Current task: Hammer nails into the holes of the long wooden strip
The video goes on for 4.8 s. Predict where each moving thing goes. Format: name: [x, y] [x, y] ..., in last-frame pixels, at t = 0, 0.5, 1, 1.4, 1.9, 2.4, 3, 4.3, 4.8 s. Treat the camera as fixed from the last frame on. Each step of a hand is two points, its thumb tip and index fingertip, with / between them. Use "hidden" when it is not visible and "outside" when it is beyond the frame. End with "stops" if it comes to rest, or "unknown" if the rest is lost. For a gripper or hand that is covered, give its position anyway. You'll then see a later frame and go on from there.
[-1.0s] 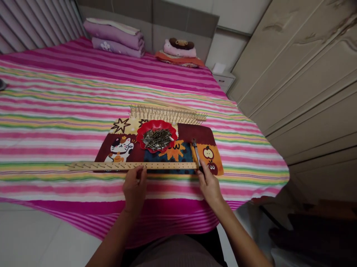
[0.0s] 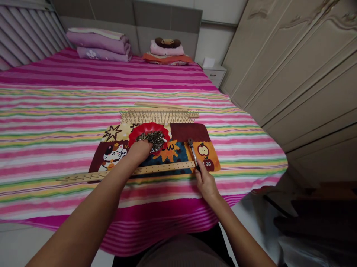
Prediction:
claw hammer with black grip: [194, 155] [194, 156] [193, 156] [193, 156] [163, 174] [158, 173] [199, 154] [204, 155] [204, 155]
metal nail: hidden [137, 144] [139, 172] [141, 172] [144, 171] hidden hidden hidden hidden
left hand: [148, 150]/[150, 152] [138, 147]/[138, 145] [142, 173]/[141, 173] [143, 172]/[143, 173] [146, 172]/[146, 171] [146, 172]/[147, 172] [144, 175]/[143, 173] [149, 142]/[146, 144] [141, 143]/[141, 140]
right hand: [197, 170]/[196, 159] [197, 171]/[195, 159] [196, 171]/[195, 160] [196, 171]/[194, 160] [174, 195]/[167, 177] [170, 200]/[161, 178] [201, 170]/[200, 158] [206, 169]/[204, 158] [206, 169]/[204, 159]

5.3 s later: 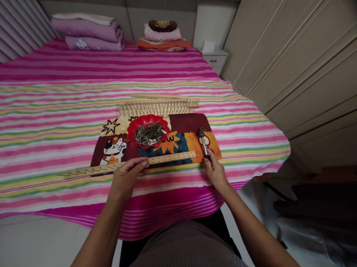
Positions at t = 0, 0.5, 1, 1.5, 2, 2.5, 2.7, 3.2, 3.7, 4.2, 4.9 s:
claw hammer with black grip: [204, 146] [204, 146] [203, 146] [201, 152] [163, 171] [185, 153] [207, 142] [209, 146] stops
metal nail: hidden hidden hidden hidden hidden hidden hidden hidden hidden [144, 135] [136, 138]
left hand: [148, 162]/[145, 159] [147, 164]/[144, 165] [150, 163]/[149, 163] [152, 163]/[152, 163] [152, 164]/[153, 164] [152, 163]/[153, 163] [151, 165]/[152, 164] [149, 142]/[150, 143] [152, 143]/[152, 145] [148, 134]/[144, 136] [138, 138]/[135, 136]
right hand: [206, 159]/[205, 149] [205, 159]/[205, 149] [205, 159]/[205, 149] [204, 166]/[201, 153] [177, 191]/[166, 171] [193, 172]/[188, 155] [209, 156]/[208, 145] [211, 159]/[210, 148] stops

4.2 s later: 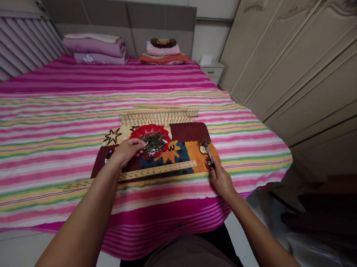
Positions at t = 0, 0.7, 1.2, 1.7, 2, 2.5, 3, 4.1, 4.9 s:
claw hammer with black grip: [209, 154] [209, 155] [209, 154] [209, 155] [209, 155] [208, 154] [209, 154] [193, 149] [195, 150]
metal nail: [145, 145] [138, 148] hidden hidden hidden hidden hidden hidden hidden
metal nail: hidden hidden hidden hidden [147, 144] [142, 139] [142, 152] [111, 186] [145, 193]
left hand: [149, 144]/[145, 146] [139, 148]/[137, 146] [152, 152]/[152, 148] [153, 152]/[151, 153] [150, 146]/[146, 148] [148, 142]/[142, 143] [143, 156]/[142, 150] [104, 189]/[104, 184] [145, 195]/[139, 190]
right hand: [211, 168]/[210, 157] [212, 168]/[210, 157] [211, 168]/[210, 157] [211, 168]/[210, 156] [211, 168]/[210, 156] [211, 168]/[210, 156] [211, 168]/[210, 157] [196, 165]/[193, 158] [198, 167]/[197, 165]

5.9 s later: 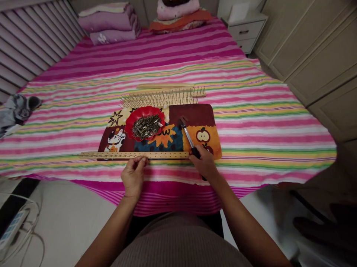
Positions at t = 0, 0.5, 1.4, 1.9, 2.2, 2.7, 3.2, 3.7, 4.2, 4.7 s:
claw hammer with black grip: [189, 138] [190, 138] [153, 169] [147, 171] [187, 141] [201, 137] stops
metal nail: hidden hidden hidden hidden hidden hidden hidden [135, 128] [148, 158] [152, 155]
left hand: [145, 158]/[143, 158] [147, 158]/[146, 158] [149, 157]/[151, 160] [150, 158]/[153, 160] [150, 158]/[152, 159] [142, 138]/[145, 137] [151, 130]/[151, 133] [139, 129]/[136, 128] [148, 159]/[147, 158] [152, 156]/[152, 157]
right hand: [191, 155]/[190, 154] [191, 155]/[191, 153] [162, 185]/[154, 167] [157, 189]/[148, 168] [188, 158]/[190, 144] [201, 150]/[203, 139] stops

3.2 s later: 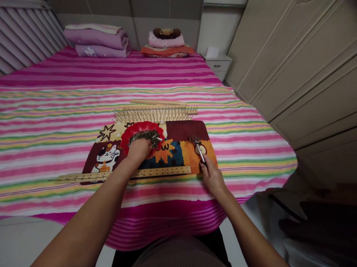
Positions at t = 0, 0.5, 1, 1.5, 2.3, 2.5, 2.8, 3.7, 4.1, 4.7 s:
claw hammer with black grip: [200, 154] [200, 153] [200, 153] [200, 154] [178, 179] [172, 186] [168, 187] [209, 152] stops
metal nail: hidden [139, 144] [150, 176] [153, 173] [155, 173] [155, 173] hidden hidden hidden hidden
left hand: [149, 146]/[149, 148] [143, 146]/[139, 145] [151, 177]/[148, 177] [153, 174]/[152, 175] [155, 174]/[156, 174] [155, 175]/[155, 175] [156, 175]/[157, 174] [147, 179]/[148, 176] [141, 147]/[142, 147] [139, 147]/[139, 148]
right hand: [202, 164]/[201, 153] [202, 164]/[200, 153] [202, 164]/[201, 153] [202, 164]/[200, 152] [189, 198]/[181, 181] [183, 206]/[173, 186] [181, 208]/[170, 187] [210, 162]/[210, 151] stops

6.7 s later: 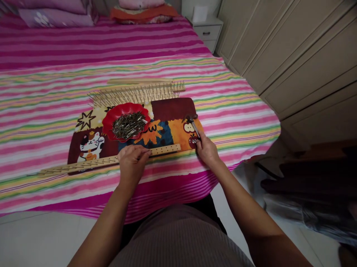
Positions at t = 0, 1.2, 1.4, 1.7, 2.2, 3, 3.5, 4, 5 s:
claw hammer with black grip: [196, 130] [164, 164] [162, 167] [178, 146] [194, 129] stops
metal nail: hidden hidden hidden hidden hidden [123, 123] [146, 137] [153, 149] [156, 151]
left hand: [149, 151]/[150, 154] [150, 152]/[151, 156] [150, 153]/[151, 156] [150, 152]/[150, 156] [129, 140]/[133, 136] [123, 130]/[125, 127] [147, 140]/[147, 137] [154, 149]/[153, 148] [156, 151]/[156, 153]
right hand: [198, 140]/[198, 131] [176, 182]/[168, 165] [176, 185]/[166, 167] [187, 163]/[182, 148] [197, 138]/[196, 129] stops

